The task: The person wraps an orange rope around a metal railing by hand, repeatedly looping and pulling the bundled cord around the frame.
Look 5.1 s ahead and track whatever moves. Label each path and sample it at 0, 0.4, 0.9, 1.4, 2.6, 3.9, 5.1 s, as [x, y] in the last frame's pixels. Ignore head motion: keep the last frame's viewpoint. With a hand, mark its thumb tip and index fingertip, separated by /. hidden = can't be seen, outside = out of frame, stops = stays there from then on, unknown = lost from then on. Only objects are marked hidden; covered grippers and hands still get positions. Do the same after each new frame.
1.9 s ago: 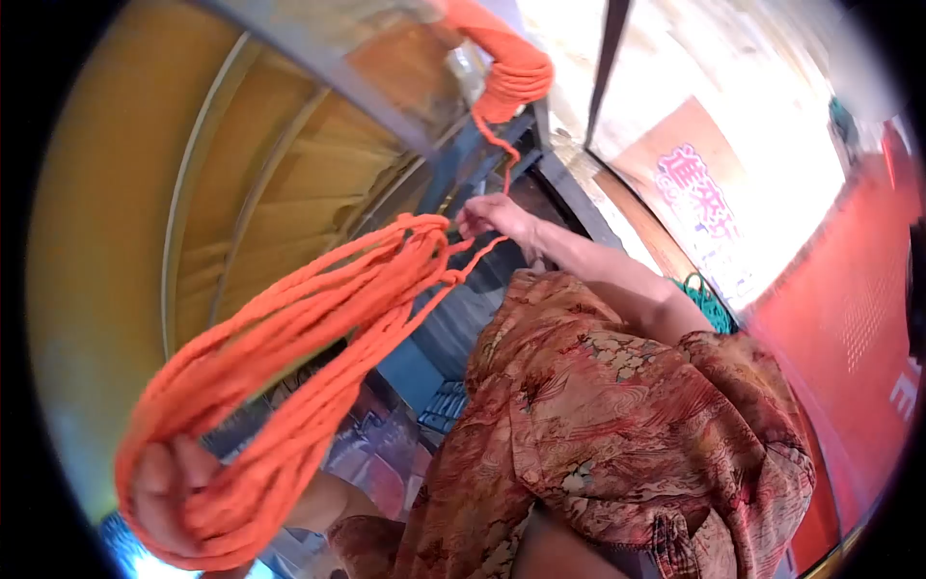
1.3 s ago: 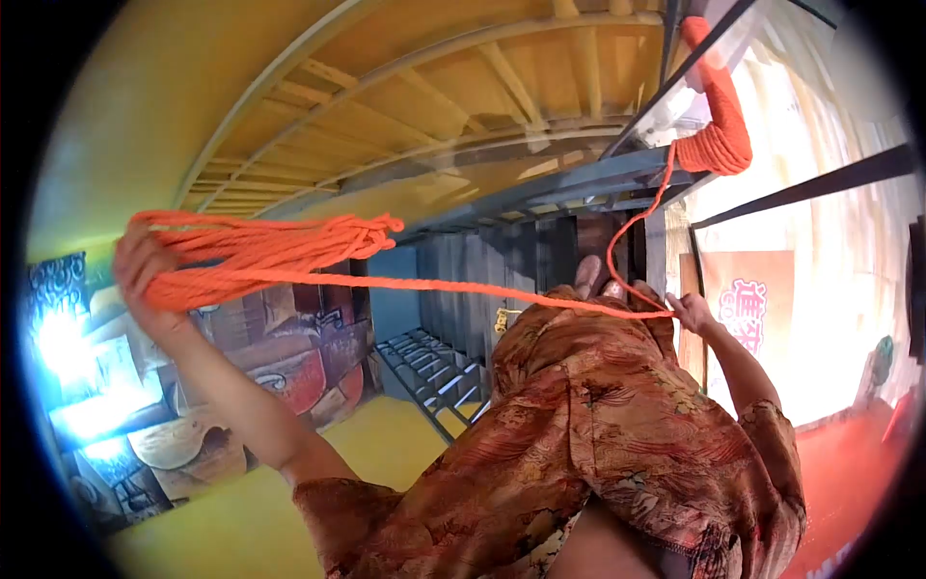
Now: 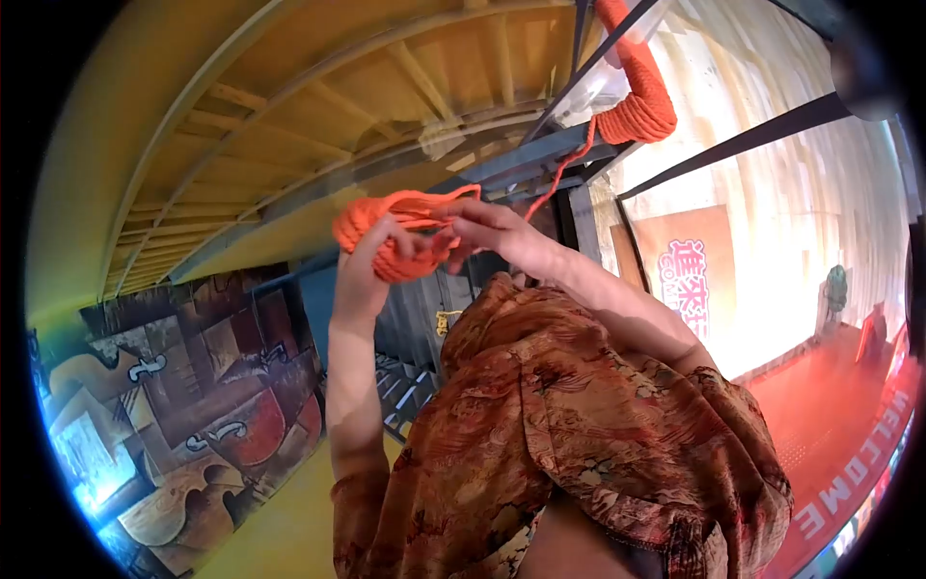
bundled orange rope: [398, 234] [370, 261] [379, 274] [423, 287] [451, 76] [586, 138] [726, 452]
left hand: [384, 221]/[398, 231] [343, 254]/[364, 198] [254, 282]/[249, 210] [310, 272]/[317, 203] [471, 75]/[481, 73] [613, 139]/[616, 141] [587, 120]/[592, 124]
right hand: [458, 223]/[439, 226] [501, 268]/[499, 270] [499, 313]/[491, 290] [548, 318]/[534, 291] outside [584, 156]/[596, 150] [736, 492]/[729, 493]

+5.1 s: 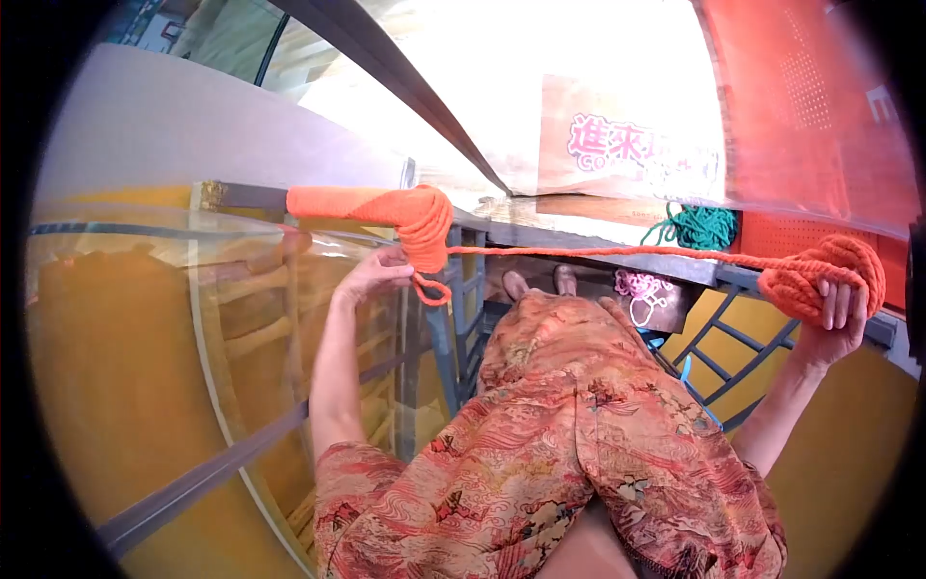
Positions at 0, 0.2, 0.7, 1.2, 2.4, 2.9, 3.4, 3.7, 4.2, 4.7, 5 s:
bundled orange rope: [817, 279] [798, 296] [763, 261] [786, 296] [391, 348] [403, 307] [422, 262] [490, 269] [627, 334] [420, 323] [423, 311]
left hand: [411, 268]/[417, 254] [401, 262]/[399, 251] [432, 271]/[433, 245] [390, 253]/[392, 257] [343, 336]/[358, 288] [378, 297]/[374, 279] [412, 264]/[418, 251] [404, 251]/[404, 239] [384, 302]/[401, 262] [401, 308]/[411, 295] [389, 277]/[383, 269]
right hand: [859, 293]/[855, 305] [873, 304]/[865, 328] [857, 307]/[845, 306] [855, 315]/[852, 288] [348, 341]/[351, 342] [475, 262]/[467, 263] [416, 252]/[408, 248] [534, 289]/[536, 278] [589, 370]/[587, 353] [430, 309]/[422, 314] [450, 249]/[440, 250]

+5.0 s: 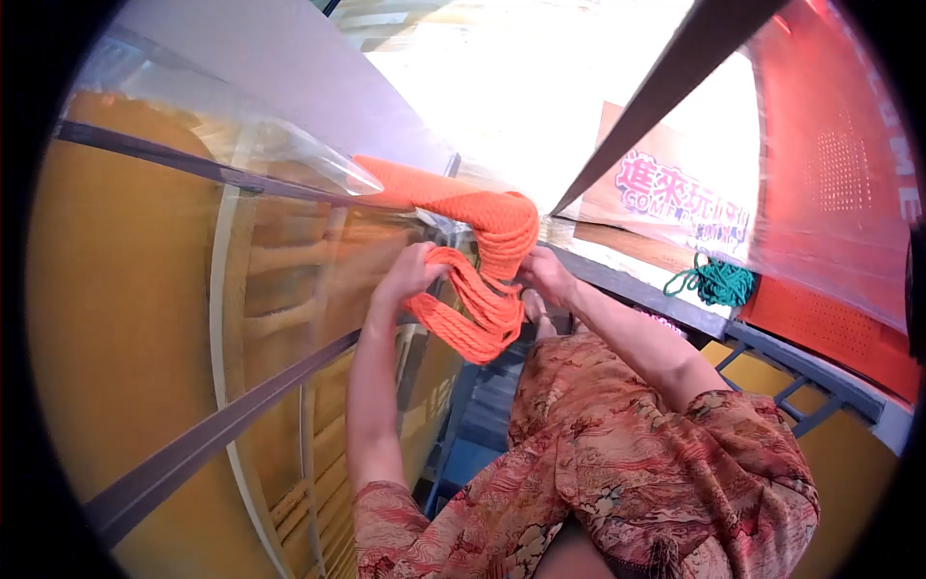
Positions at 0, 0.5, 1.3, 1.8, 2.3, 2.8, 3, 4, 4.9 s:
bundled orange rope: [470, 307] [475, 306] [695, 313] [569, 331] [471, 301] [475, 294] [476, 296] [725, 311] [471, 302]
left hand: [446, 267]/[440, 258] [459, 262]/[454, 243] [463, 270]/[461, 267] [481, 284]/[493, 278] [454, 290]/[468, 271] [464, 252]/[465, 253] [462, 250]/[463, 250] [439, 275]/[448, 273] [454, 278]/[457, 277]
right hand: [510, 254]/[498, 253] [488, 230]/[467, 227] [693, 321]/[700, 310] [595, 368]/[593, 359] [485, 294]/[479, 292] [474, 223]/[454, 226] [481, 226]/[459, 229] [664, 331]/[670, 329] [510, 285]/[506, 296]

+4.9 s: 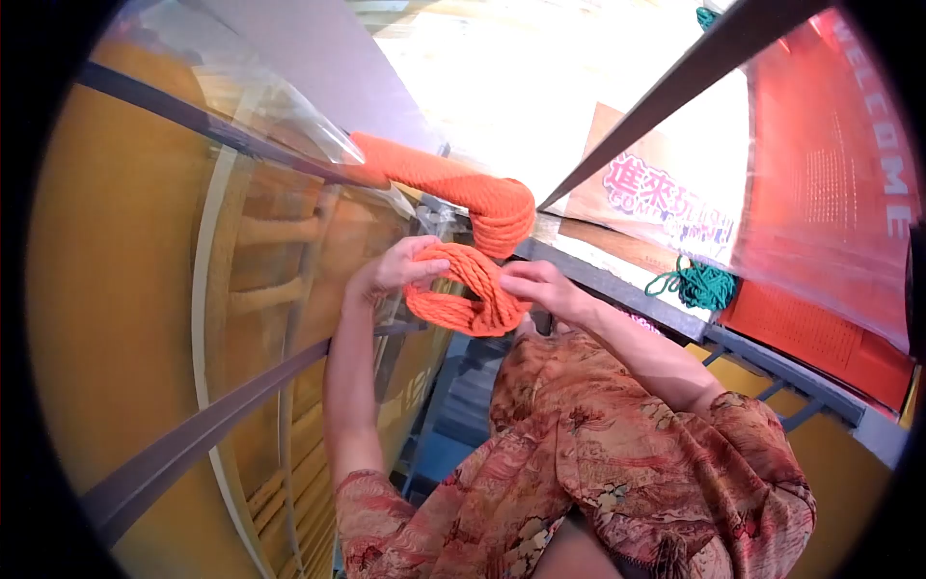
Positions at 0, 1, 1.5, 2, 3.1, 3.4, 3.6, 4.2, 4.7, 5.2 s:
bundled orange rope: [466, 289] [497, 298] [724, 302] [488, 348] [496, 310] [499, 311] [502, 315] [526, 321] [553, 318] [554, 279]
left hand: [449, 263]/[452, 262] [419, 250]/[422, 233] [443, 249]/[447, 248] [458, 253]/[473, 255] [435, 312]/[450, 292] [434, 307]/[447, 292] [436, 311]/[450, 296] [497, 337]/[513, 320] [531, 340]/[537, 335] [448, 257]/[450, 256]
right hand: [507, 273]/[502, 284] [595, 284]/[585, 281] [661, 311]/[672, 311] [486, 354]/[486, 346] [576, 187]/[570, 170] [576, 188]/[567, 176] [577, 186]/[567, 178] [564, 279]/[561, 242] [541, 345]/[539, 316] [509, 283]/[507, 273]

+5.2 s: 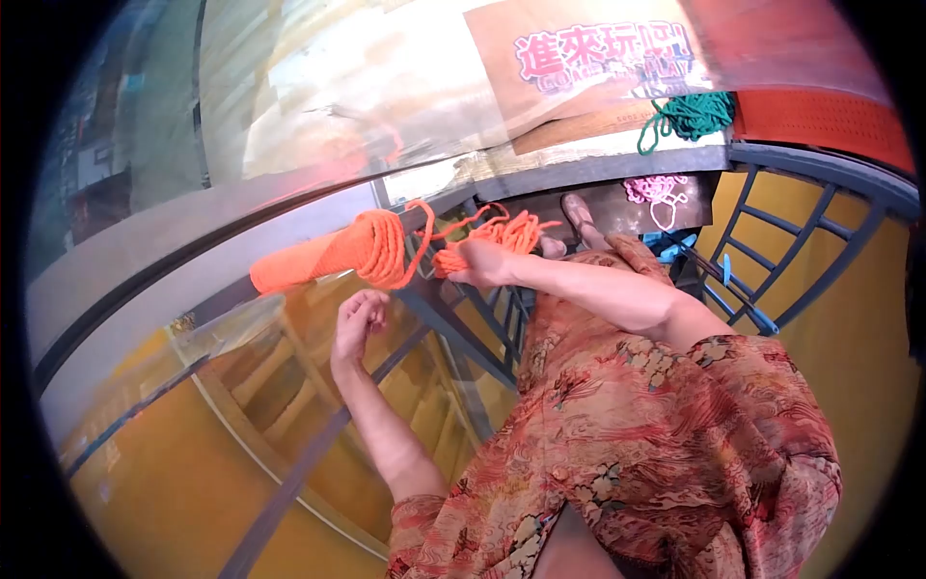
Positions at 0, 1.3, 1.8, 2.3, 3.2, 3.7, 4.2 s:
bundled orange rope: [492, 242] [427, 228] [423, 226] [627, 202] hidden hidden hidden
left hand: [379, 301]/[384, 294] [367, 229]/[362, 215] [365, 283]/[364, 266] [362, 318]/[366, 304] unknown
right hand: [447, 280]/[445, 267] [370, 236]/[367, 232] [404, 210]/[403, 196] [709, 208]/[706, 192] unknown

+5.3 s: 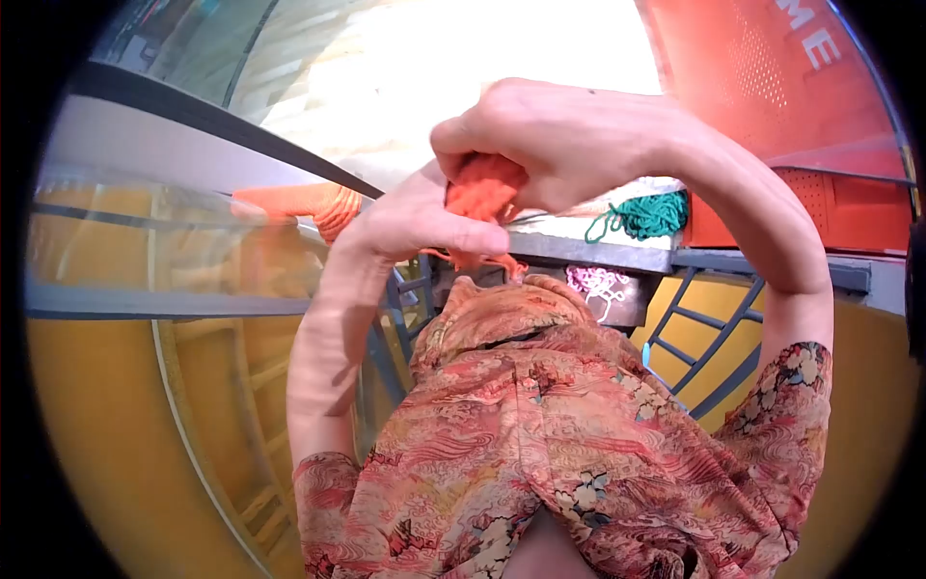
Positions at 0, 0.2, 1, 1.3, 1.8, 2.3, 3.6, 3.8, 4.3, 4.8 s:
bundled orange rope: [485, 200] [451, 171] [256, 382] [244, 439] [350, 304] [413, 254] [361, 301] [325, 364] [260, 506] [308, 460]
left hand: [509, 230]/[528, 189] [465, 173]/[468, 177] unknown
right hand: [521, 187]/[484, 162] [462, 138]/[442, 101] [534, 278]/[535, 273] [583, 245]/[582, 243] [519, 205]/[519, 220] [387, 167]/[377, 182] [433, 304]/[440, 310] [494, 296]/[516, 308] [569, 236]/[564, 234] [410, 294]/[402, 316]

